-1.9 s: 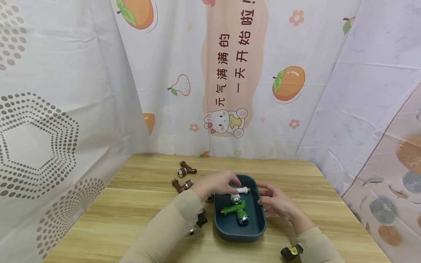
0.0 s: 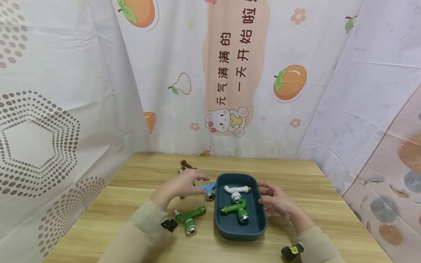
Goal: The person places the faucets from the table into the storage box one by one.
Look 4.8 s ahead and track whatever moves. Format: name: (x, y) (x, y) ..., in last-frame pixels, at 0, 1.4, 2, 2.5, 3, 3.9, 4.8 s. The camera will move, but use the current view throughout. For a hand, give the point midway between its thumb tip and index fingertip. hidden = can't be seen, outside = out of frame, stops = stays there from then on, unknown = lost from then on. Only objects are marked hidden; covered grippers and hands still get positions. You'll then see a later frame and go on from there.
left hand: (206, 188) (187, 206) (183, 216) (184, 217) stops

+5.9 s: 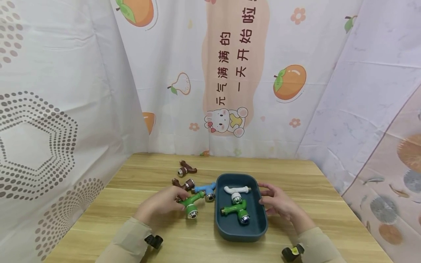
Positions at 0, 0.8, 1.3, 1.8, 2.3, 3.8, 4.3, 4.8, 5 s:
green faucet: (190, 204) (189, 191) (188, 183) (190, 182) (194, 181) (217, 178) (222, 178) (228, 181) (230, 183)
left hand: (186, 206) (185, 194) (184, 186) (186, 185) (191, 182) (214, 179) (220, 179) (225, 182) (227, 183)

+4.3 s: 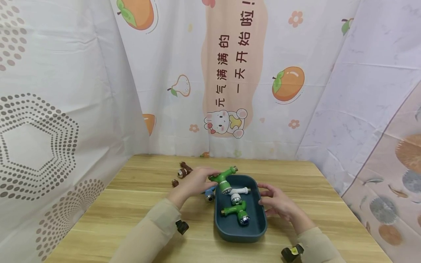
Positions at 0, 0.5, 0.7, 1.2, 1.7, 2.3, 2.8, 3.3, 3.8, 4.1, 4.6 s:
green faucet: (222, 178) (227, 181) (229, 183) (234, 188) (238, 193) (240, 199) stops
left hand: (219, 180) (224, 183) (226, 184) (230, 189) (235, 194) (236, 195) (236, 193) (231, 183) (221, 172) (214, 168) (203, 164)

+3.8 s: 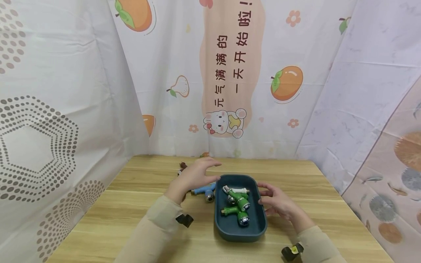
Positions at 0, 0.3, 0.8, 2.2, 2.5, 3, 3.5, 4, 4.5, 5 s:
left hand: (220, 172) (213, 168) (202, 164) (189, 169) (187, 172) (186, 177) (186, 181) (187, 185) stops

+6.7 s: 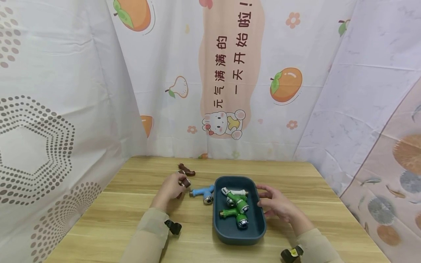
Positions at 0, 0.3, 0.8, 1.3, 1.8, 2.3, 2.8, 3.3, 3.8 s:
brown faucet: (184, 184) (183, 180) (181, 175) (181, 172) (184, 172) (192, 174) (200, 175) (208, 178) (217, 182)
left hand: (183, 184) (183, 181) (182, 173) (182, 170) (185, 170) (195, 172) (203, 174) (212, 177) (221, 182)

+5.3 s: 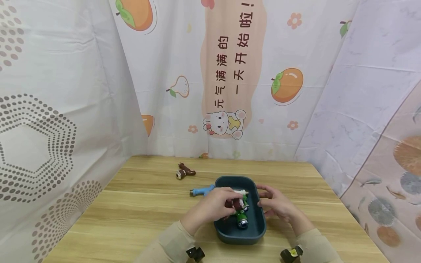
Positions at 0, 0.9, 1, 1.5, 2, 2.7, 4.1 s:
brown faucet: (234, 205) (230, 222) stops
left hand: (239, 207) (236, 203) (235, 201) (227, 188) (219, 179) (210, 173) (204, 179)

